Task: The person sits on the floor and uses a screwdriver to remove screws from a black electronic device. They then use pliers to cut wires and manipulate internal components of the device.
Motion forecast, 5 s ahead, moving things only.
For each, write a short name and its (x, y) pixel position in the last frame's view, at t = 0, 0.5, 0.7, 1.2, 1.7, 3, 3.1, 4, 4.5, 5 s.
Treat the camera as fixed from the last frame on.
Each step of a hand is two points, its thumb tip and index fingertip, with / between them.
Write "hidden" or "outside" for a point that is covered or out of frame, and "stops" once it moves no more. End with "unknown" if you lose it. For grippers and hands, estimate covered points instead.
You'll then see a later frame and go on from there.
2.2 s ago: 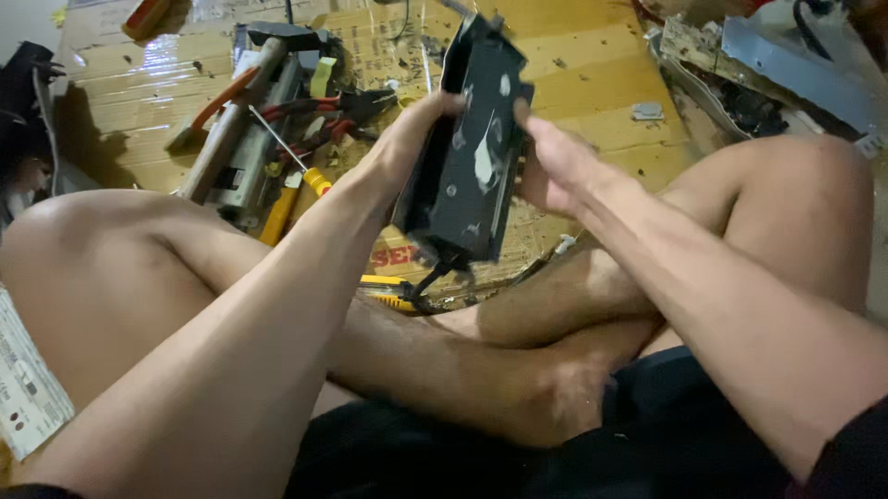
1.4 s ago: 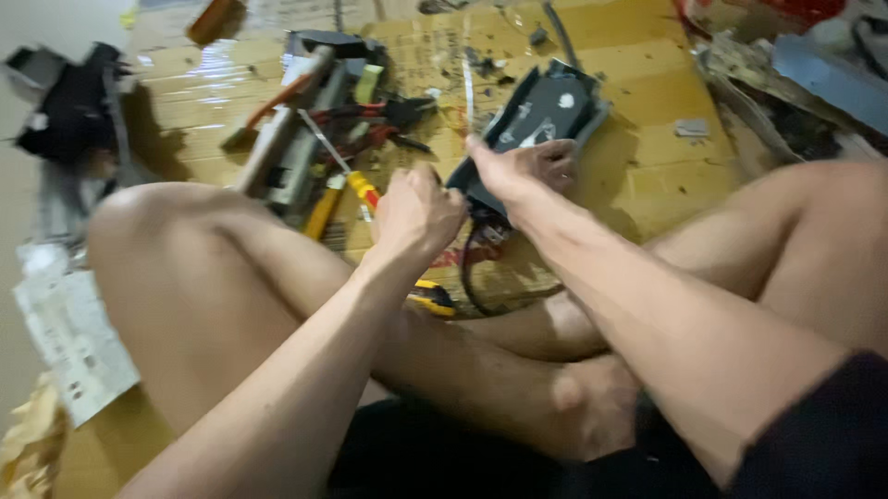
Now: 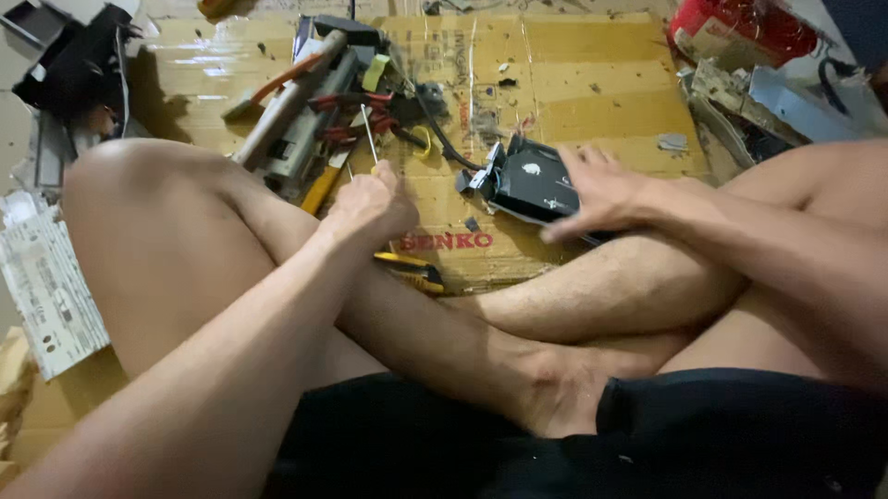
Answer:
black electronic device with cord: (548, 189) (544, 214) (543, 212) (552, 214) (549, 213) (552, 216) (555, 214) (536, 205) (558, 210) (551, 212)
yellow and red screwdriver: (377, 166) (424, 165) stops
left hand: (399, 195)/(385, 189) (398, 217)/(365, 205) (423, 187)/(401, 210) (502, 196)/(487, 197) (499, 199)/(488, 207) (516, 177)/(502, 186) (522, 168)/(517, 175) (565, 221)/(554, 226) (543, 243)/(546, 235) (496, 208)/(492, 215)
right hand: (545, 247)/(559, 156) (535, 261)/(563, 184) (536, 258)/(557, 181) (532, 258)/(552, 175) (532, 254)/(552, 173) (531, 256)/(552, 175) (533, 255)/(554, 178) (563, 216)/(558, 201) (550, 165)/(557, 174) (534, 213)/(547, 179)

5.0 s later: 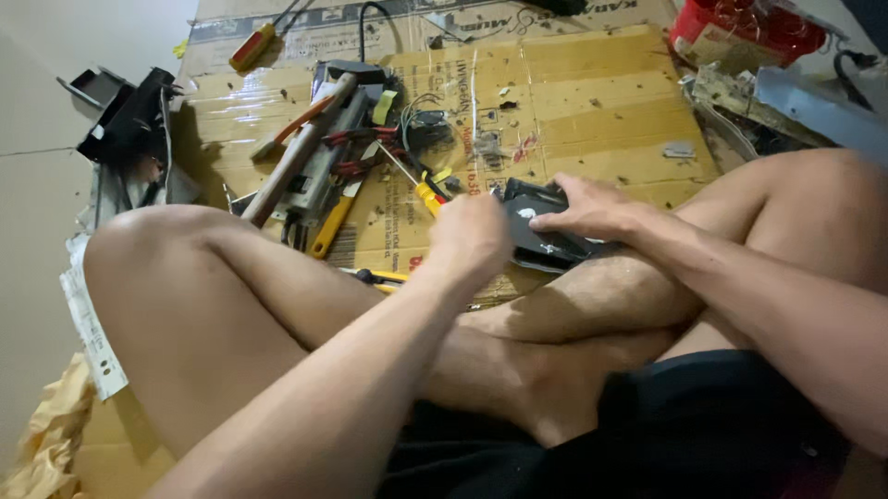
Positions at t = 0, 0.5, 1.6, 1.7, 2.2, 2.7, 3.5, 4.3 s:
black electronic device with cord: (548, 227) (547, 224) (555, 244) (562, 243) (562, 224) (552, 221) (548, 227) (544, 226)
left hand: (492, 226)/(490, 232) (564, 239)/(551, 250) (501, 220)/(506, 232) (521, 212)/(519, 211) (570, 231)/(567, 247) (546, 240)/(542, 255) (461, 231)/(458, 246) (479, 211)/(469, 215)
right hand: (530, 229)/(544, 196) (559, 160)/(559, 171) (501, 208)/(504, 203) (510, 206)/(508, 199) (567, 167)/(573, 167) (557, 182)/(565, 187) (511, 258)/(533, 183) (509, 253)/(530, 180)

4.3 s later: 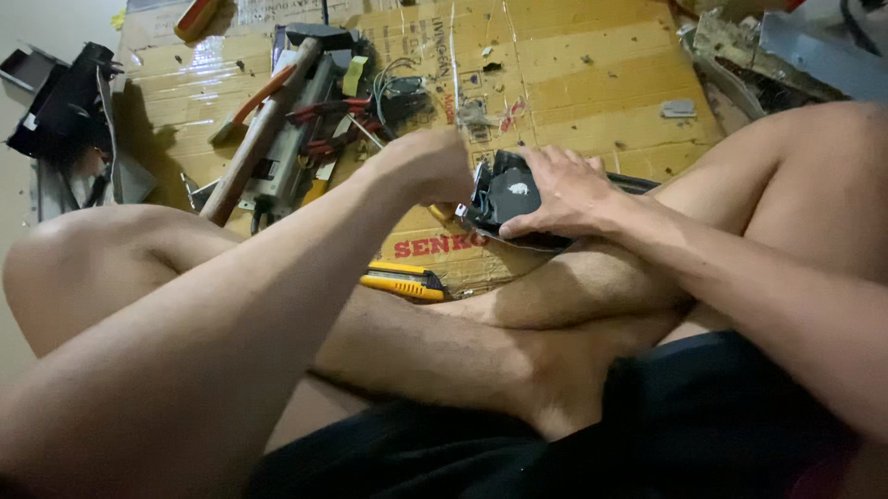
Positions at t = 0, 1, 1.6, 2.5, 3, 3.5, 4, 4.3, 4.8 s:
small brown-handled screwdriver: hidden (443, 219) (449, 222) hidden hidden (451, 214) (468, 232) (465, 222) (464, 196)
left hand: (463, 189)/(453, 195) (453, 215)/(450, 215) (455, 213)/(428, 230) (451, 200)/(442, 195) (471, 183)/(459, 186) (450, 210)/(444, 217) (474, 220)/(457, 255) (462, 208)/(443, 251) (457, 211)/(452, 216)

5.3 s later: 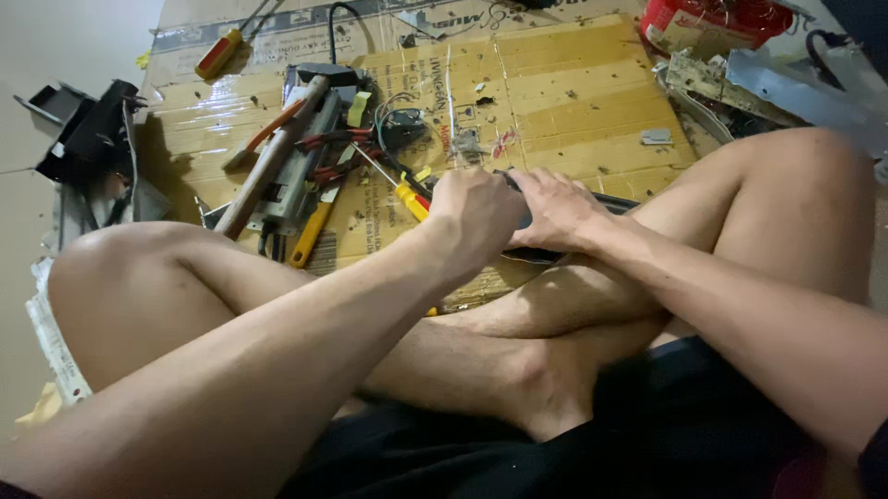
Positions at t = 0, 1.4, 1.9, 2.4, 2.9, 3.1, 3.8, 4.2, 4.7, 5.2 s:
black electronic device with cord: (538, 222) (517, 224) (517, 224) (517, 224) (517, 224) (517, 224) (516, 216) (509, 207) (508, 219) (510, 218)
small brown-handled screwdriver: hidden hidden (534, 198) (561, 153) (473, 199) (414, 223) (452, 236) (454, 237) (456, 233) (465, 241)
left hand: (512, 224)/(495, 200) (574, 216)/(555, 184) (471, 218)/(461, 207) (479, 236)/(466, 241) (443, 195)/(441, 221) (432, 228)/(440, 248) (448, 238)/(438, 245) (449, 257)/(455, 265) (442, 240)/(440, 244) (451, 226)/(454, 233)
right hand: (502, 246)/(509, 173) (536, 152)/(543, 184) (523, 168)/(543, 196) (574, 127)/(579, 173) (474, 223)/(480, 217) (455, 263)/(469, 241) (473, 265)/(521, 164) (474, 256)/(520, 167) (475, 265)/(524, 167) (476, 265)/(522, 166)

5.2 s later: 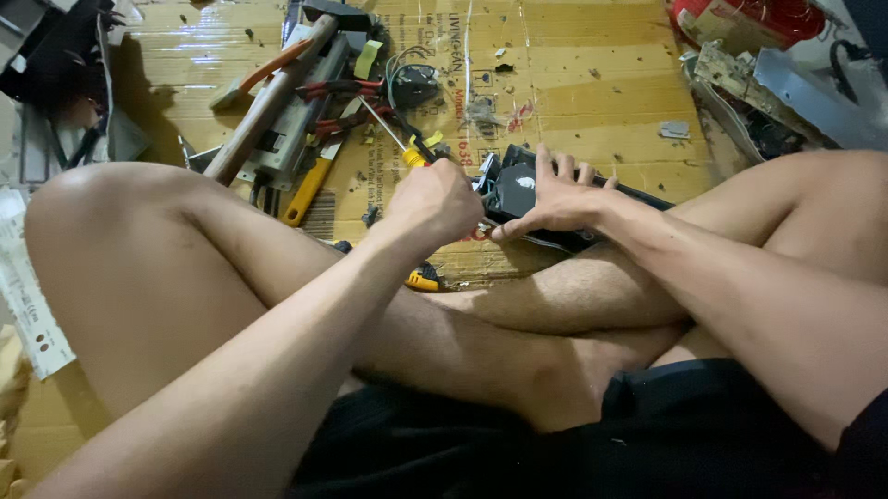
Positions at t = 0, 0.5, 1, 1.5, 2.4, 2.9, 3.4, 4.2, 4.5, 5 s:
black electronic device with cord: (544, 200) (563, 200) (559, 201) (564, 198) (553, 199) (551, 196) (567, 197) (539, 211) stops
small brown-handled screwdriver: (481, 219) hidden hidden hidden (465, 199) hidden hidden (466, 210) (472, 212) (482, 215)
left hand: (470, 202)/(470, 209) (520, 202)/(516, 209) (481, 206)/(481, 219) (482, 201)/(486, 209) (472, 208)/(474, 210) (534, 219)/(526, 221) (518, 220)/(500, 203) (472, 216)/(472, 224) (504, 216)/(495, 227) (480, 228)/(476, 237)
right hand: (489, 245)/(544, 146) (506, 211)/(542, 154) (493, 228)/(551, 158) (500, 231)/(546, 162) (494, 232)/(546, 160) (531, 194)/(544, 169) (560, 165)/(562, 153) (492, 197)/(500, 183) stops

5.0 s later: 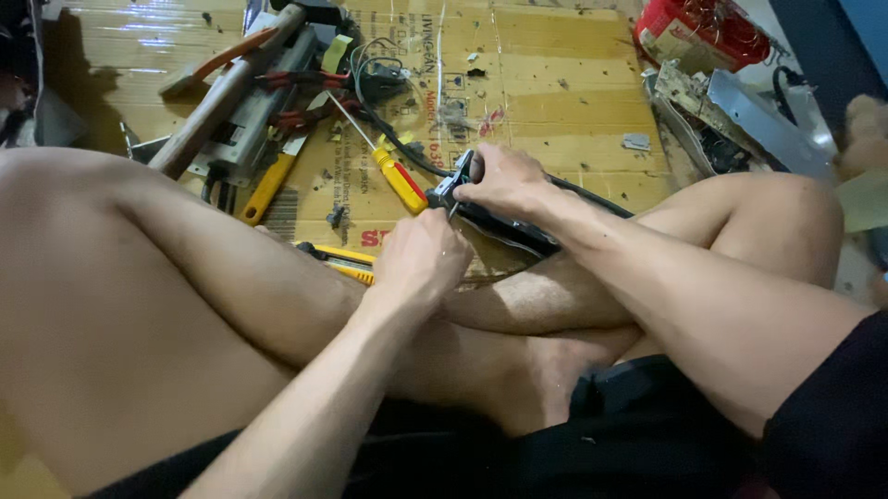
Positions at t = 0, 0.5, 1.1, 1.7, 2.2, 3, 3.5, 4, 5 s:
black electronic device with cord: (513, 215) (506, 215) (503, 214) (505, 214) (505, 218) (511, 206) (511, 205) (528, 206) (539, 207)
left hand: (448, 231)/(443, 240) (452, 231)/(436, 234) (473, 241)/(438, 243) (471, 231)/(458, 250) (460, 243)/(454, 251) (471, 218)/(470, 241) (443, 216)/(424, 229) (434, 218)/(397, 223) (440, 203)/(436, 238)
right hand: (458, 196)/(473, 185) (459, 193)/(474, 181) (464, 203)/(475, 189) (467, 196)/(473, 181) (468, 203)/(472, 184) (475, 191)/(479, 173) (469, 181)/(486, 161) (504, 251)/(498, 170) (489, 251)/(505, 168)

